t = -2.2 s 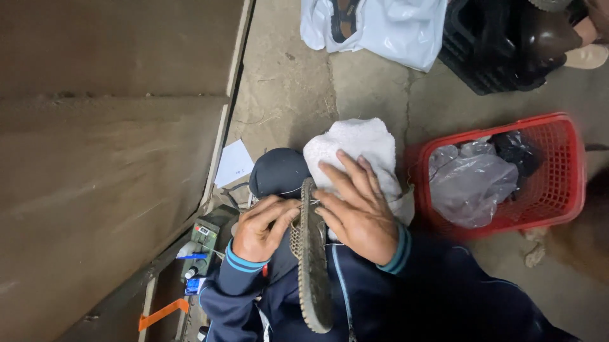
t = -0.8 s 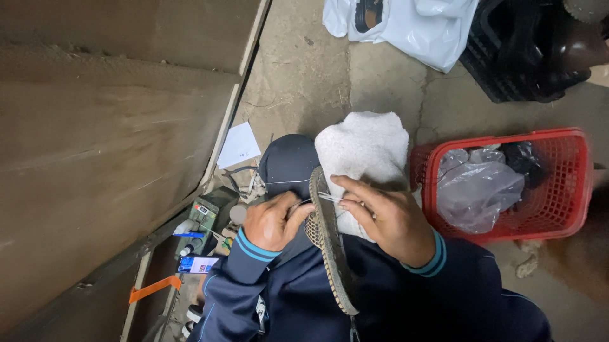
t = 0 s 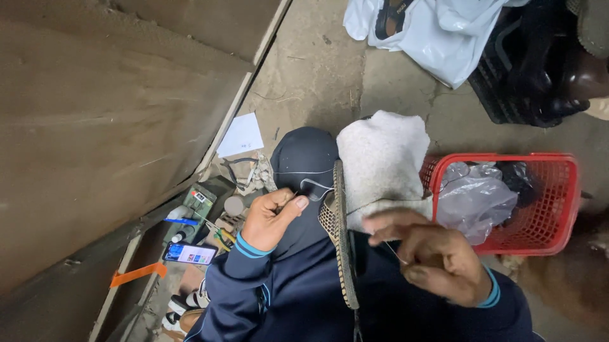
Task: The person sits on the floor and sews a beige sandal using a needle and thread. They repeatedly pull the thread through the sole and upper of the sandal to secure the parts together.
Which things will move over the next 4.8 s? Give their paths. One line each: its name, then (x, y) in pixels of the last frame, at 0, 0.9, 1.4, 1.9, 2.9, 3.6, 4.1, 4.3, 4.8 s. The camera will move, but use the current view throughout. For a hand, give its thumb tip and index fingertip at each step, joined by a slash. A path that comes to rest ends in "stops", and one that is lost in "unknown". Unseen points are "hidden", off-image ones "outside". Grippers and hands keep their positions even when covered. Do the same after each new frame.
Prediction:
beige sandal: (341, 233) (366, 229) (390, 219) (390, 219) (352, 222) (355, 222) (377, 221) (382, 218) (384, 218)
sewing awl needle: (297, 195) (325, 200) (336, 191) (336, 186) (216, 199) (320, 196) (331, 197) (335, 197) (339, 198)
white thread: (319, 185) (331, 192) (307, 174) (302, 173) (316, 175) (379, 200) (357, 168) stops
left hand: (303, 199)/(277, 216) (319, 203)/(298, 225) (344, 187)/(343, 182) (342, 186)/(343, 184) (230, 191)/(222, 184) (325, 195)/(334, 187) (335, 198)/(346, 185) (339, 198)/(349, 185) (343, 200)/(352, 183)
right hand: (403, 268)/(410, 275) (368, 293)/(388, 214) (415, 256)/(421, 225) (411, 250)/(408, 228) (391, 200)/(392, 184) (452, 212)/(447, 243) (380, 287)/(392, 209) (391, 272)/(402, 224) (382, 271)/(408, 227)

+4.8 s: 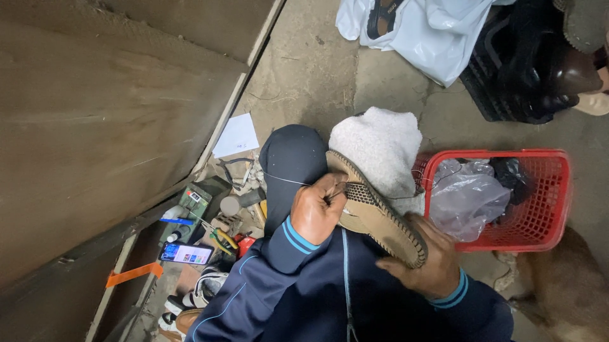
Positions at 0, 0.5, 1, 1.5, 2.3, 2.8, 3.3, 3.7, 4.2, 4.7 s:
beige sandal: (377, 211) (414, 199) (419, 195) (422, 193) (416, 208) (368, 207) (368, 213) (334, 219) (341, 223) (347, 211)
sewing awl needle: (333, 193) (340, 174) (374, 174) (379, 169) (376, 171) (331, 173) (343, 171) (334, 174) (335, 178) (335, 168)
white thread: (290, 181) (290, 181) (290, 181) (290, 181) (290, 181) (369, 210) (372, 209) (339, 175) (346, 190) (341, 171)
left hand: (338, 195)/(346, 178) (332, 191)/(339, 175) (364, 195)/(373, 176) (370, 191)/(379, 172) (359, 190)/(370, 173) (313, 186)/(325, 174) (323, 181)/(334, 173) (312, 180)/(319, 177) (322, 180)/(327, 179) (325, 169)/(326, 171)
right hand: (376, 265)/(401, 221) (462, 210)/(460, 206) (472, 199)/(464, 186) (470, 198)/(461, 185) (408, 227)/(434, 199) (371, 221)/(360, 188) (381, 227)/(352, 196) (387, 190)/(392, 177) (367, 212)/(358, 216) (354, 188)/(349, 161)

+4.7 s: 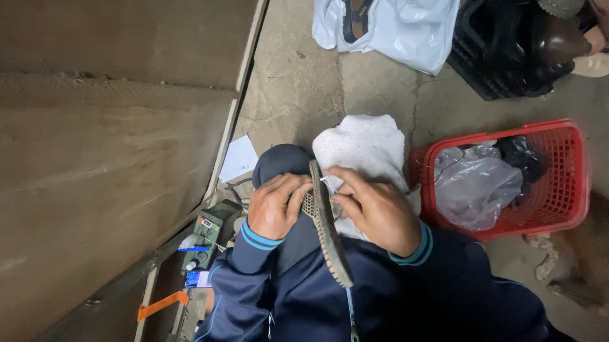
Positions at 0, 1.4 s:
sewing awl needle: (319, 181) (290, 191)
white thread: (327, 181) (295, 177)
left hand: (308, 184)/(310, 184) (297, 195)/(295, 188)
right hand: (338, 197)/(329, 172) (382, 252)/(380, 253)

